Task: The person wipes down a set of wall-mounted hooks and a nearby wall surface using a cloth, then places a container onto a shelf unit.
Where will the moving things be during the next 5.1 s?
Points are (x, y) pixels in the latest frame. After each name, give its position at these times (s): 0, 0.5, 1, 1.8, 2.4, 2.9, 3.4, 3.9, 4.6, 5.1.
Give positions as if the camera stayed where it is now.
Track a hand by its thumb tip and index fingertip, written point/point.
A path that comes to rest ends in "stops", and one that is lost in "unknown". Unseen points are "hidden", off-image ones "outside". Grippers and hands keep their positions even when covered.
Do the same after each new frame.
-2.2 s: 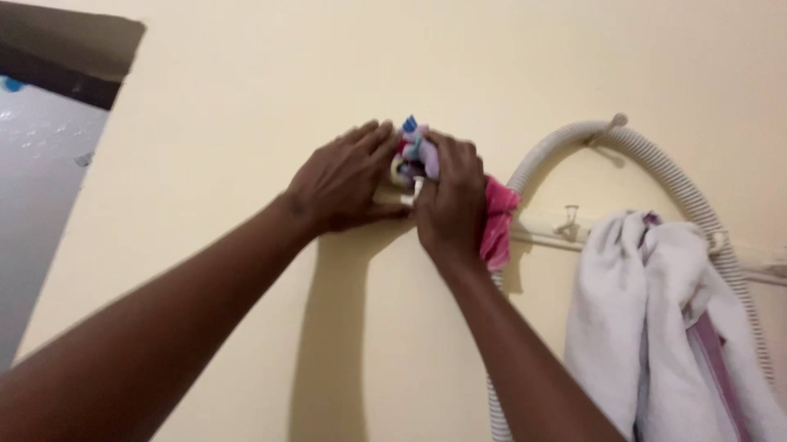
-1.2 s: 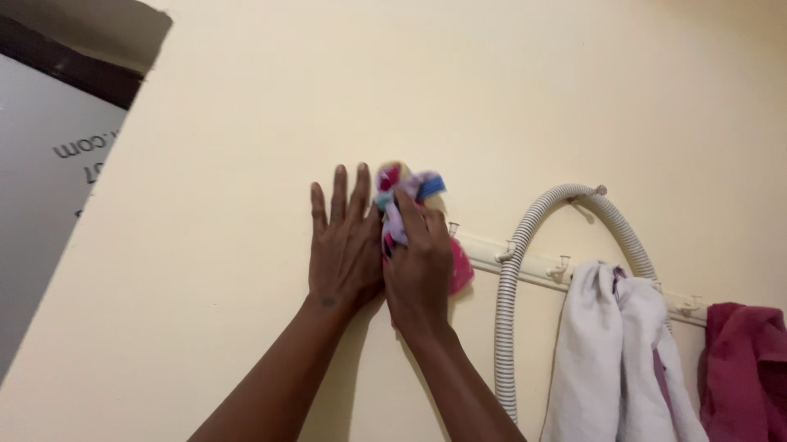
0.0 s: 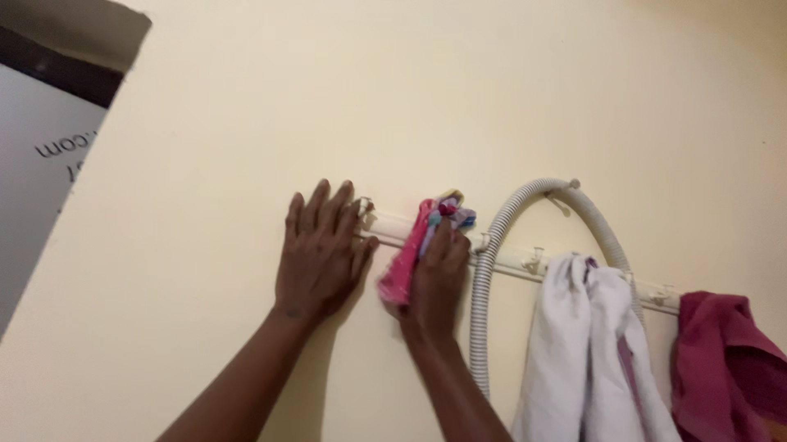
pink and blue patterned cloth: (428, 236) (521, 233) (508, 310) (495, 316) (507, 306) (504, 279) (525, 209) (474, 157) (397, 185) (389, 180)
left hand: (375, 241)/(361, 201) (374, 251)/(359, 211) (369, 252)/(353, 209) (368, 254)/(355, 210) (373, 252)/(357, 209) (374, 252)/(357, 206) (437, 260)/(403, 181) (477, 159)/(458, 130) (393, 197)/(391, 175) (385, 176)/(376, 173)
right hand: (427, 248)/(448, 212) (525, 240)/(545, 211) (530, 269)/(532, 245) (514, 278)/(519, 268) (525, 291)/(540, 279) (477, 287)/(463, 261) (535, 158)/(521, 151) (506, 140)/(482, 131) (396, 218)/(407, 184) (391, 214)/(408, 166)

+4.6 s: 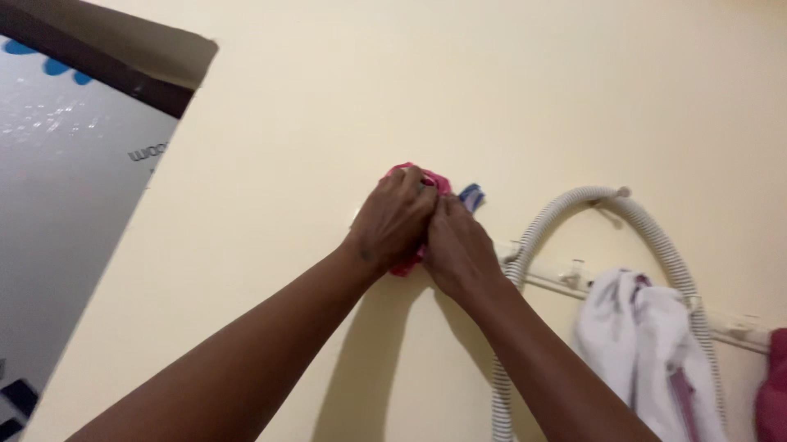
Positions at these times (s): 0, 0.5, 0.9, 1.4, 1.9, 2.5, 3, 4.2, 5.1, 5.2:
pink and blue patterned cloth: (428, 206) (420, 202) (404, 202) (401, 192) (392, 213) (410, 189) (411, 187) (426, 197) (443, 250) (460, 227)
left hand: (424, 218)/(423, 197) (416, 198)/(408, 194) (398, 176)/(378, 173) (399, 217)/(398, 184) (382, 241)/(395, 210) (398, 205)/(413, 183) (400, 194)/(412, 182) (375, 188)/(368, 171) (377, 196)/(377, 198) (376, 193)/(377, 197)
right hand: (426, 238)/(438, 205) (421, 235)/(439, 188) (406, 226)/(413, 163) (427, 225)/(460, 191) (443, 241)/(465, 204) (417, 241)/(442, 201) (417, 244)/(439, 205) (417, 198)/(434, 192) (433, 280)/(431, 252) (453, 239)/(455, 216)

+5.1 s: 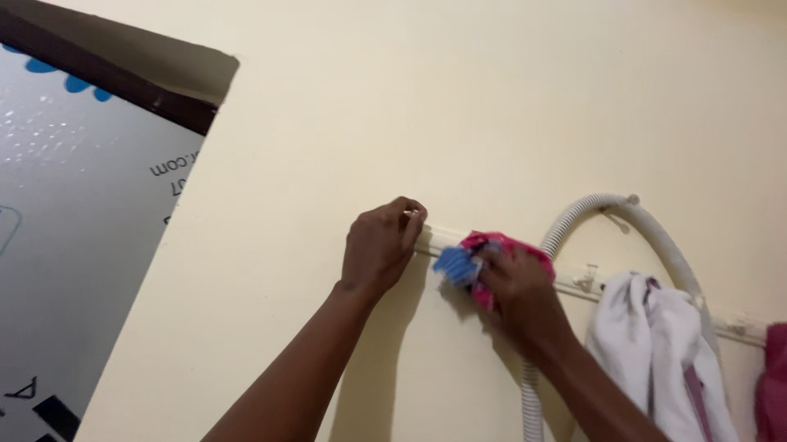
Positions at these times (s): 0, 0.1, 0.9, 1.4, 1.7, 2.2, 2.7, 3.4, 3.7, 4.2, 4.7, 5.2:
pink and blue patterned cloth: (486, 264) (503, 241) (474, 192) (496, 238) (512, 236) (479, 235) (447, 241) (442, 277) (430, 239) (491, 275) (452, 228) (445, 203)
right hand: (477, 294)/(474, 267) (496, 254)/(498, 231) (459, 228)/(456, 181) (500, 218)/(494, 204) (515, 249)/(519, 235) (484, 238)/(481, 214) (447, 273)/(450, 258) (458, 298)/(442, 268) (435, 261)/(428, 221) (515, 298)/(500, 271) (466, 255)/(475, 239) (452, 227)/(462, 208)

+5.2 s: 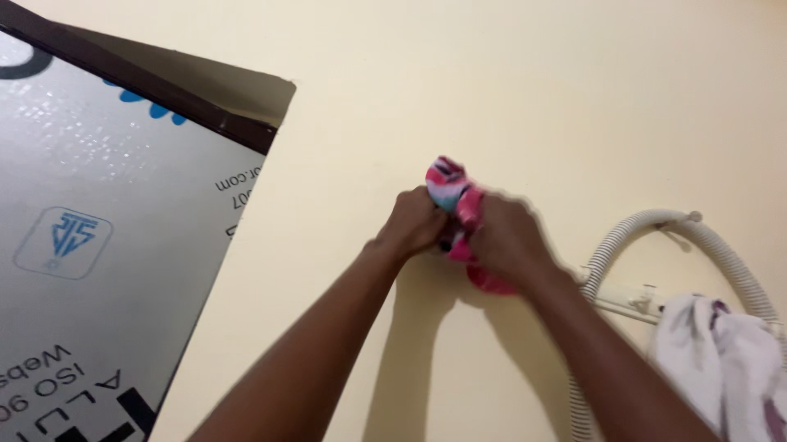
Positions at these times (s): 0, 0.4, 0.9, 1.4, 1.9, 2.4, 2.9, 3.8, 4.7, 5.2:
pink and blue patterned cloth: (460, 215) (454, 241) (474, 228) (488, 209) (496, 252) (433, 217) (448, 270) (452, 308) (551, 220) (537, 289)
left hand: (443, 214)/(441, 221) (437, 211)/(437, 215) (441, 226)/(436, 211) (436, 232)/(432, 219) (443, 233)/(438, 220) (444, 238)/(419, 246) (391, 199)/(408, 195) (419, 243)/(426, 222) (407, 229)/(421, 227) (409, 234)/(422, 231)
right hand: (466, 239)/(477, 220) (455, 237)/(459, 228) (483, 244)/(497, 241) (508, 229)/(518, 224) (512, 234)/(528, 243) (457, 248)/(456, 221) (465, 298)/(459, 278) (503, 298)/(492, 294) (597, 228)/(593, 224) (564, 298)/(574, 293)

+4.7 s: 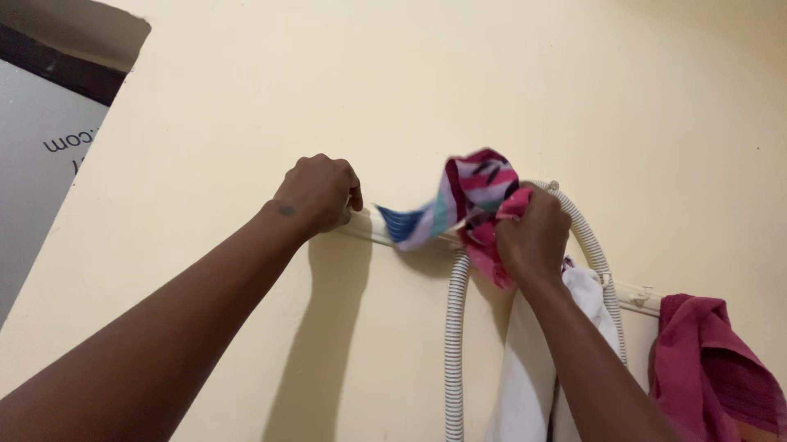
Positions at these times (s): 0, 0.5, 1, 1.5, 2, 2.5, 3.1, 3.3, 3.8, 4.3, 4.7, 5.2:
pink and blue patterned cloth: (470, 209) (455, 272) (407, 238) (409, 183) (371, 262) (415, 251) (352, 300) (345, 297) (419, 319) (412, 280) (345, 256) (369, 259)
left hand: (337, 209)/(351, 209) (339, 214)/(352, 212) (341, 215)/(354, 215) (342, 218)/(355, 218) (340, 225)/(353, 217) (344, 224)/(357, 218) (341, 222)/(353, 217) (347, 221)/(355, 212) stops
right hand: (507, 217)/(503, 214) (477, 280)/(486, 276) (423, 258)/(429, 234) (442, 188)/(437, 175) (382, 258)/(383, 237) (439, 241)/(435, 219) (351, 302)/(350, 273) (344, 287)/(338, 257) (444, 303)/(440, 291) (436, 243)/(436, 229) (369, 224)/(360, 210) (390, 229)/(394, 216)

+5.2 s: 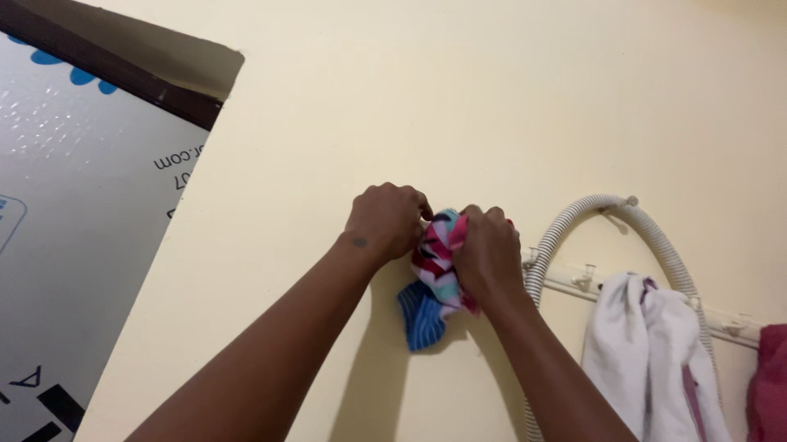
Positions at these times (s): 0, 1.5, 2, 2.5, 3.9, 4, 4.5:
pink and blue patterned cloth: (440, 270) (492, 257) (492, 289) (471, 284) (552, 314) (562, 325) (674, 301)
left hand: (418, 229)/(425, 222) (419, 228)/(430, 223) (420, 231)/(431, 224) (422, 229)/(433, 224) (476, 244)/(477, 240) (482, 251)/(482, 246) (541, 270)/(533, 262)
right hand: (461, 240)/(465, 227) (514, 230)/(505, 210) (480, 256)/(473, 240) (477, 244)/(472, 232) (523, 273)/(527, 265) (528, 286)/(532, 275) (688, 245)/(678, 220)

